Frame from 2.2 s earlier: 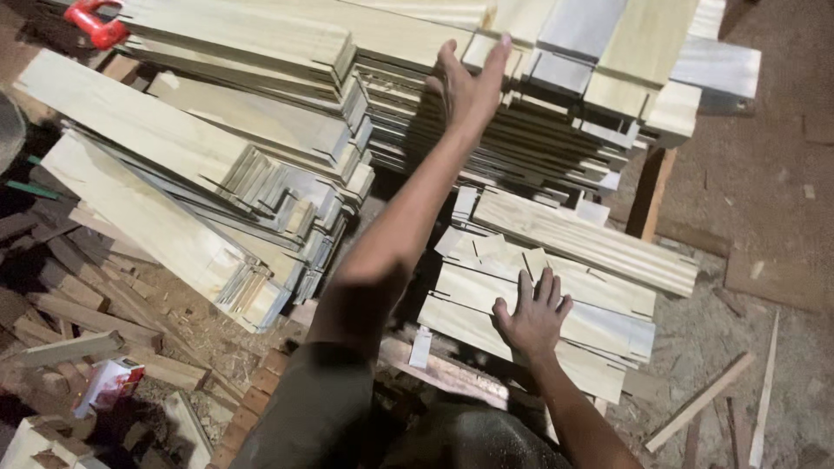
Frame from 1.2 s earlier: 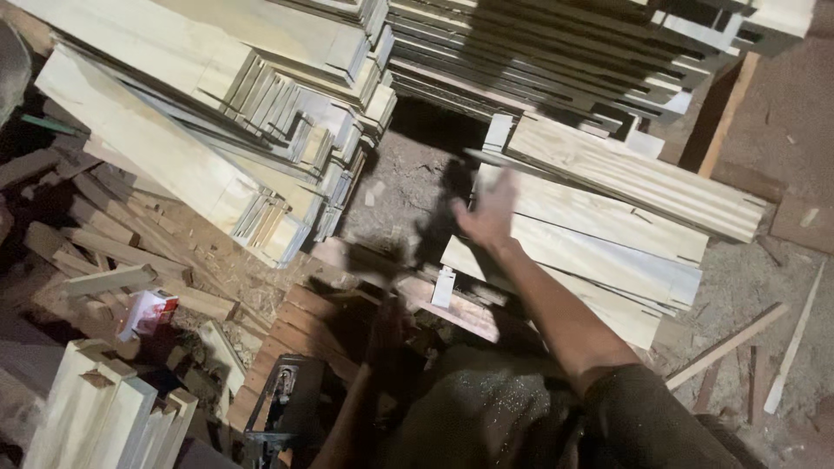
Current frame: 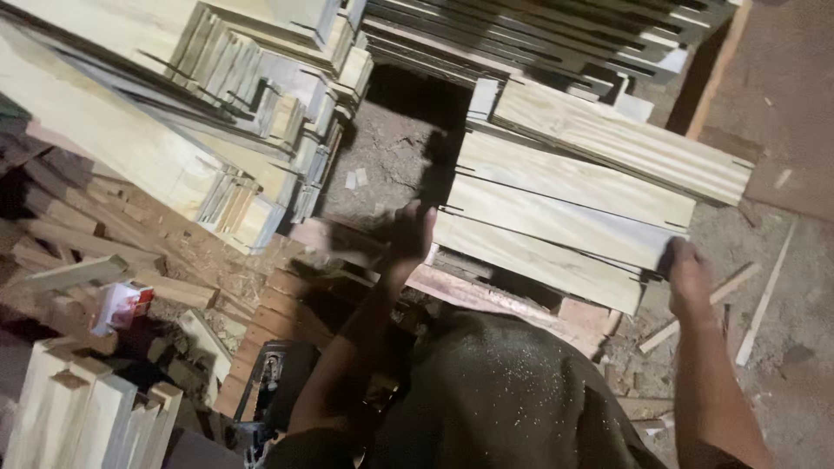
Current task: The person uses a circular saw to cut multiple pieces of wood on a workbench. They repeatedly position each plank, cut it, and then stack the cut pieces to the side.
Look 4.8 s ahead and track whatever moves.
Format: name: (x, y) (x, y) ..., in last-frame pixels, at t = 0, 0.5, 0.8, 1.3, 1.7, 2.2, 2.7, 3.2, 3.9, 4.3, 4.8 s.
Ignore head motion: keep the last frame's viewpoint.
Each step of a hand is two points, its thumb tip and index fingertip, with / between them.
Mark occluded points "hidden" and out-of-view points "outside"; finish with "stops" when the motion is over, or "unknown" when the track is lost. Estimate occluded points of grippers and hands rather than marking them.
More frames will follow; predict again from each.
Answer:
red and black circular saw: (278, 386) (278, 386) (278, 386) (278, 386) (278, 386) (278, 386) (292, 391) (304, 396) (307, 374) (294, 396) (322, 366)
pale slotted plank with gray streak: (560, 223) (568, 226) (560, 247) (543, 263) (543, 266) (537, 275) (545, 285) (553, 281) (481, 230) (546, 259) (467, 227)
left hand: (433, 213)/(419, 201) (465, 209)/(455, 200) (459, 221)/(443, 213) (438, 244)/(426, 239) (437, 248)/(423, 236) (437, 259)/(422, 256) (300, 348)/(305, 336) (255, 451)/(265, 445) (284, 435)/(311, 426) (278, 427)/(307, 409) (317, 381)/(319, 382)
right hand: (683, 239)/(674, 245) (656, 255)/(659, 248) (646, 272)/(660, 269) (631, 287)/(640, 280) (628, 288)/(637, 277) (627, 294)/(634, 281) (488, 298)/(507, 243) (467, 266)/(493, 230) (478, 250)/(512, 218) (476, 253)/(507, 215) (470, 249)/(493, 214)

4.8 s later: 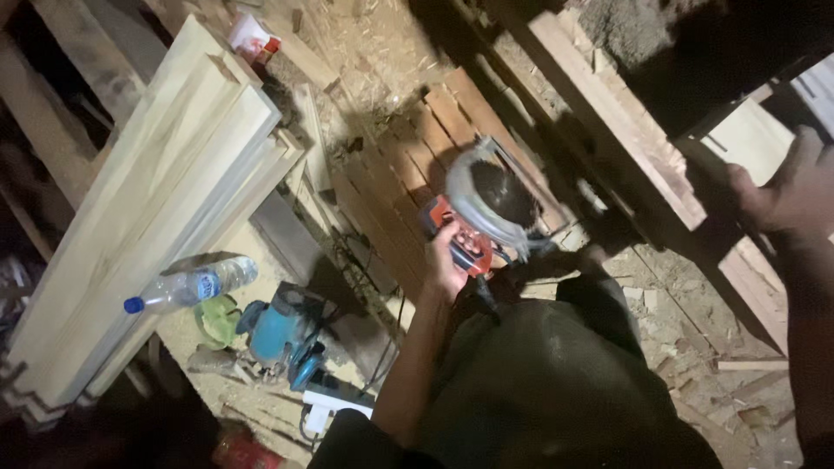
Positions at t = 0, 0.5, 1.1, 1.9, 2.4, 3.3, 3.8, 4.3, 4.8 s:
red and black circular saw: (480, 215) (536, 219) (694, 199) (715, 206) (713, 209) (719, 197) (739, 193) (759, 186) (765, 174)
pale slotted plank with gray streak: (762, 150) (828, 252) (822, 261) (824, 277) (825, 276) (820, 274) (824, 275) (818, 272) (814, 271)
left hand: (455, 227)/(454, 229) (541, 238)/(539, 215) (673, 226)/(682, 217) (708, 163)/(708, 177) (706, 166)/(707, 186) (713, 152)/(716, 165) (744, 145)/(726, 167) (769, 139)/(733, 164) (784, 122)/(756, 134)
right hand: (736, 180)/(797, 154) (711, 195)/(772, 168) (701, 210)/(755, 180) (696, 210)/(750, 180) (701, 211)/(747, 184) (696, 211)/(744, 184) stops

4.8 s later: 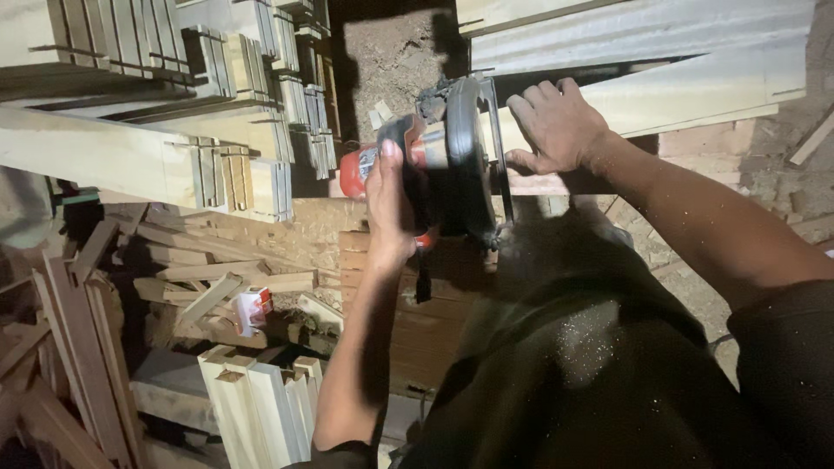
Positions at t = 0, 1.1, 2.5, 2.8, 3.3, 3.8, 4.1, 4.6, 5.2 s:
red and black circular saw: (433, 159) (429, 122) (377, 240) (391, 239) (450, 210) (454, 200) (457, 199) (455, 197) (452, 190)
pale slotted plank with gray streak: (639, 99) (637, 106) (632, 95) (633, 74) stops
left hand: (384, 146)/(416, 135) (371, 89)/(405, 113) (328, 252)/(365, 244) (353, 254)/(375, 212) (406, 211)/(415, 188) (401, 193)/(447, 191) (406, 198)/(445, 178) (403, 194)/(448, 182) (400, 188)/(448, 186)
right hand: (510, 157)/(521, 103) (514, 160)/(522, 108) (559, 129)/(551, 95) (532, 147)/(526, 80) (519, 157)/(512, 94) stops

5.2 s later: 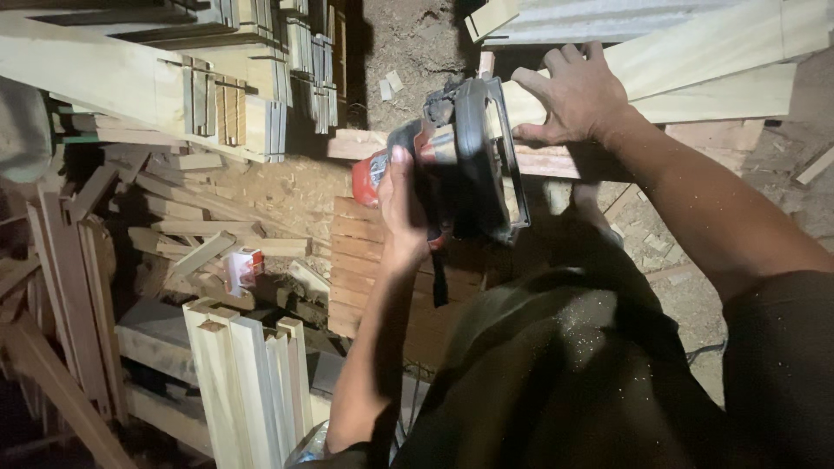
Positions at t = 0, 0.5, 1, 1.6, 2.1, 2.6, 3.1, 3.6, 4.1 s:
red and black circular saw: (447, 162) (447, 152) (446, 145) (440, 138) (436, 129) (432, 106) (393, 170) (362, 236) (370, 237)
pale slotted plank with gray streak: (648, 64) (648, 63) (648, 68) (643, 75) (636, 78) (635, 82) (652, 83) (648, 70) (678, 61)
left hand: (395, 154)/(443, 158) (393, 146)/(438, 146) (420, 160)/(397, 128) (395, 138)/(411, 120) (381, 119)/(403, 101) (368, 70)/(408, 89) (345, 179)/(360, 142) (322, 240)/(340, 203) (330, 235)/(353, 205)
right hand: (518, 138)/(524, 77) (518, 139)/(525, 77) (519, 140)/(525, 80) (521, 141)/(524, 86) (519, 144)/(521, 89) (518, 147)/(521, 92) (526, 125)/(515, 80) (594, 126)/(599, 54) (700, 27)/(696, 46)

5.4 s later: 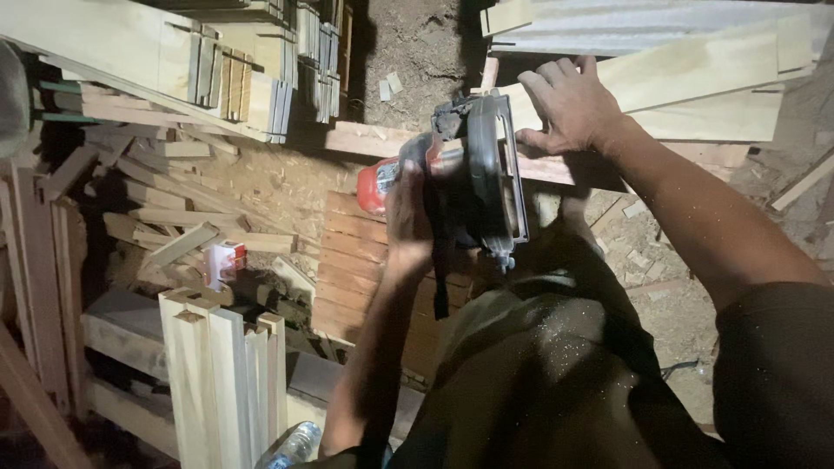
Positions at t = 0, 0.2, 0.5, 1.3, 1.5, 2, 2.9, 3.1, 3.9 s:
red and black circular saw: (453, 176) (458, 173) (459, 171) (453, 167) (453, 164) (450, 156) (447, 142) (448, 139) (441, 129)
left hand: (404, 168)/(439, 160) (406, 159)/(446, 146) (407, 159)/(440, 153) (403, 149)/(447, 161) (403, 150)/(444, 159) (400, 142)/(444, 152) (401, 137)/(428, 119) (404, 132)/(414, 112) (385, 106)/(425, 106)
right hand: (519, 140)/(528, 76) (519, 140)/(527, 77) (520, 140)/(526, 82) (517, 143)/(525, 87) (517, 142)/(525, 88) (517, 143)/(524, 87) (517, 144)/(526, 91) stops

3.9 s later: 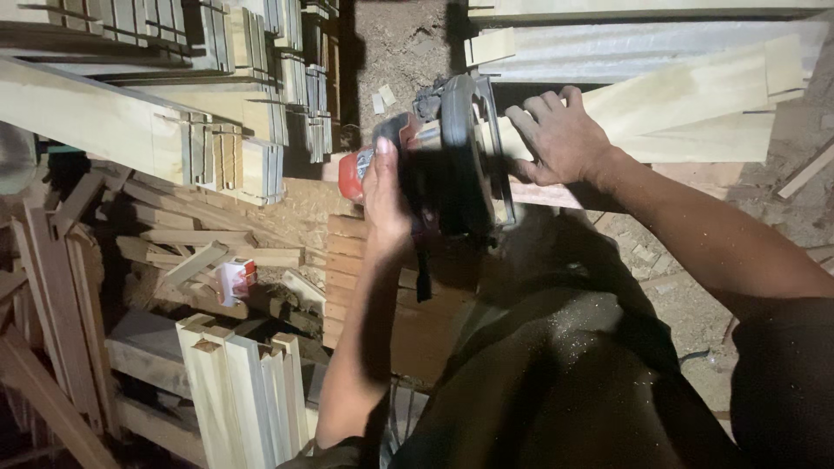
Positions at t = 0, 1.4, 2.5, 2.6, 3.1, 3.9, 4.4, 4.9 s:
red and black circular saw: (434, 159) (380, 219) (395, 232) (400, 234) (442, 207) (452, 199) stops
pale slotted plank with gray streak: (625, 108) (635, 107) (633, 97) (633, 101) (634, 85) (639, 90) (637, 93) (634, 95)
left hand: (377, 141)/(418, 135) (339, 217)/(360, 192) (355, 227)/(376, 198) (365, 230)/(377, 198) (433, 215)/(410, 183) (443, 224)/(409, 173) (433, 212)/(424, 174) (418, 205)/(416, 168)
right hand: (518, 164)/(516, 111) (509, 170)/(497, 118) (551, 113)/(556, 78) (543, 117)/(548, 78) (513, 154)/(519, 90) (513, 157)/(521, 98) stops

